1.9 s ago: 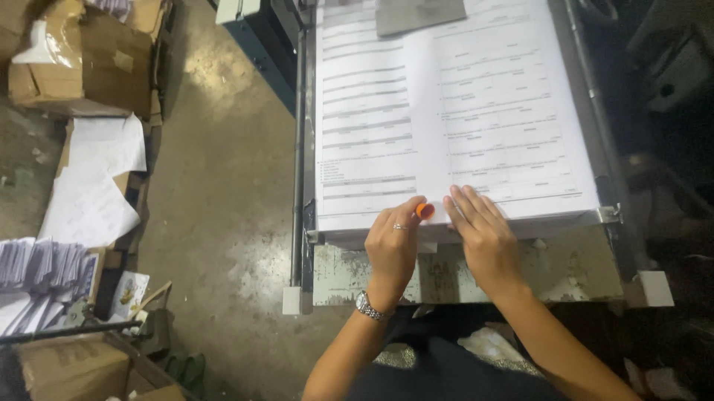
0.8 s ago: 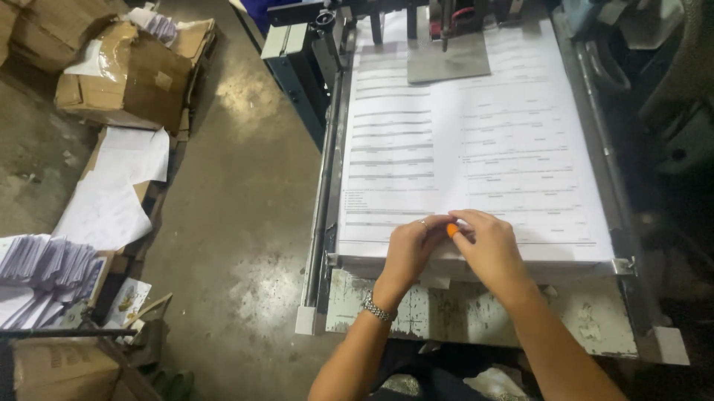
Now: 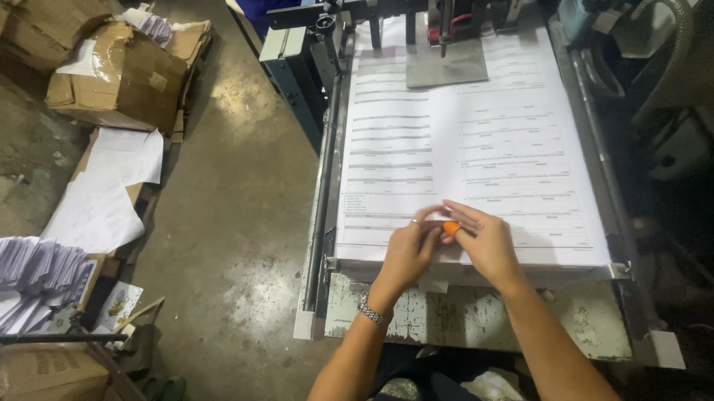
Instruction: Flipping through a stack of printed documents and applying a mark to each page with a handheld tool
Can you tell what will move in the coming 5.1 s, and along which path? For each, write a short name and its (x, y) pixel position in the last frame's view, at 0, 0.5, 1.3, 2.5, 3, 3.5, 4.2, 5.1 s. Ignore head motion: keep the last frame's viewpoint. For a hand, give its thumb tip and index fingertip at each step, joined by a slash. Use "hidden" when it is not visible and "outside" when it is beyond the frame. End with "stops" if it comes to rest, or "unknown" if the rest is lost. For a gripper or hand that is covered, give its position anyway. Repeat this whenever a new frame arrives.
orange rubber thimble: (451, 227) (490, 210) (489, 216) (554, 190) (513, 204) (465, 246) (461, 232) (468, 234)
left hand: (438, 235)/(445, 207) (448, 232)/(453, 218) (444, 230)/(452, 220) (444, 234)/(453, 225) (454, 261)/(450, 247) (450, 261)/(447, 248) (453, 279)/(447, 255) (443, 277)/(448, 257)
right hand: (447, 231)/(444, 203) (481, 200)/(475, 179) (485, 212)/(466, 210) (554, 183)/(531, 168) (509, 202)/(507, 194) (461, 247)/(454, 214) (470, 229)/(449, 219) (459, 233)/(457, 207)

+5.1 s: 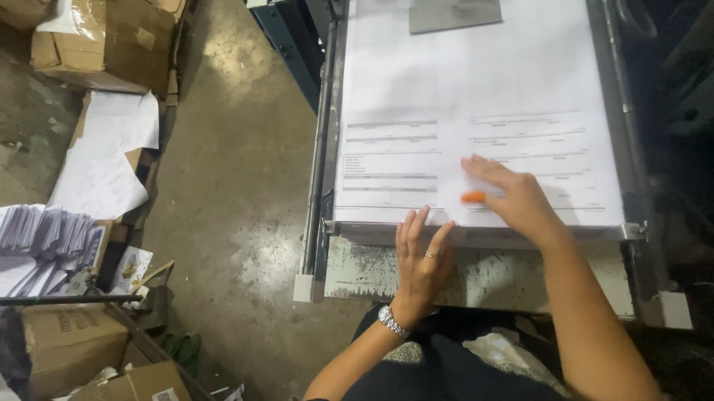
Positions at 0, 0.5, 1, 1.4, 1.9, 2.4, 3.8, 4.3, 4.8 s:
right hand: (463, 196)/(462, 169) (466, 188)/(459, 170) (466, 196)/(458, 176) (472, 189)/(457, 179) (472, 191)/(456, 180) (467, 196)/(459, 187) (468, 200)/(458, 181) (465, 209)/(460, 180) (464, 211)/(460, 183)

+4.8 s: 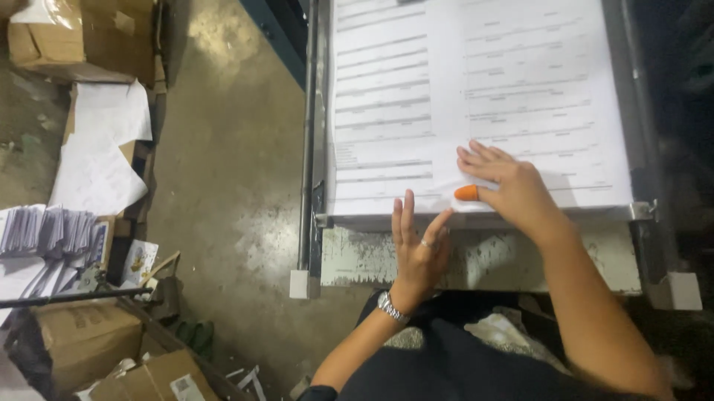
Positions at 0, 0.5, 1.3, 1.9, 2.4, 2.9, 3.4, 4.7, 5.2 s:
orange rubber thimble: (466, 193) (468, 198) (468, 173) (474, 180) (474, 183) (471, 186) (466, 195) (472, 180) (471, 178)
right hand: (461, 195)/(456, 166) (465, 199)/(459, 159) (472, 170)/(454, 163) (467, 177)/(458, 153) (471, 179)/(459, 158) (463, 185)/(457, 162) (459, 191)/(454, 162) (467, 177)/(458, 156) (479, 174)/(456, 162)

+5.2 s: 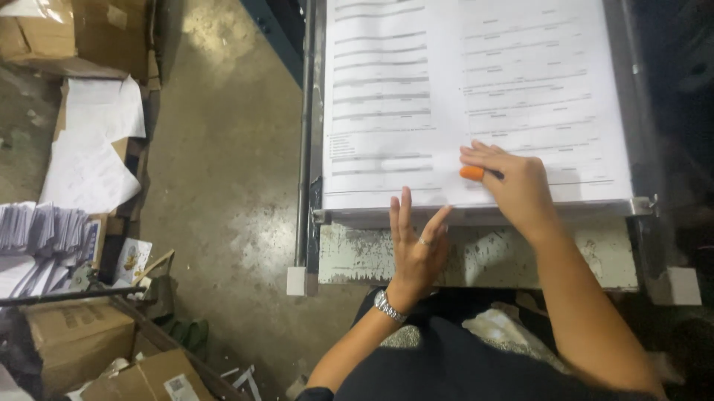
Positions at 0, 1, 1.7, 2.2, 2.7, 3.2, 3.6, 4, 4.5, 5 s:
orange rubber thimble: (472, 173) (474, 173) (467, 193) (466, 197) (470, 179) (469, 173) (466, 186) (469, 189) (469, 191) (473, 181)
right hand: (480, 169)/(457, 157) (466, 170)/(459, 154) (462, 191)/(460, 163) (459, 195)/(457, 162) (468, 176)/(457, 163) (468, 171)/(459, 157) (463, 185)/(457, 165) (461, 186)/(460, 156) (461, 192)/(460, 165) (467, 180)/(460, 158)

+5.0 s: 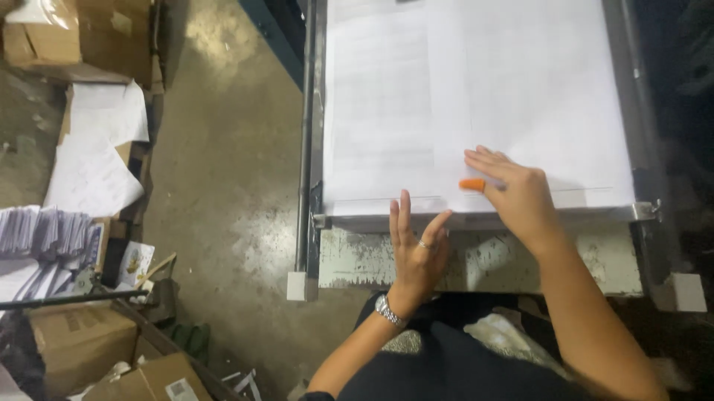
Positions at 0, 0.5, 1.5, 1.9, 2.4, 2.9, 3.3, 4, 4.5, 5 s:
orange rubber thimble: (472, 184) (470, 179) (470, 181) (470, 185) (468, 192) (469, 197) (472, 190) (495, 166) (488, 162) (460, 193)
right hand: (466, 183)/(459, 160) (471, 174)/(459, 165) (471, 178)/(462, 166) (475, 178)/(464, 164) (463, 190)/(462, 166) (467, 195)/(465, 168) (467, 185)/(468, 157) (478, 163)/(478, 136) (472, 157)/(469, 148) (449, 195)/(450, 148)

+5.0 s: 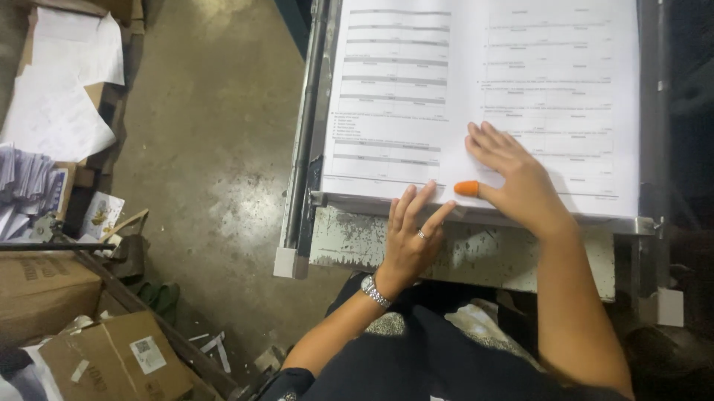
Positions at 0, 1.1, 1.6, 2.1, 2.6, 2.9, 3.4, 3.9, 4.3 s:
orange rubber thimble: (467, 188) (477, 188) (474, 186) (473, 188) (477, 187) (486, 182) (478, 190) (482, 190) (480, 175)
right hand: (456, 189)/(463, 140) (469, 190)/(469, 156) (464, 189)/(469, 155) (463, 187)/(467, 160) (468, 185)/(472, 157) (474, 181)/(472, 156) (465, 189)/(473, 155) (472, 192)/(477, 161) (474, 169)/(470, 159)

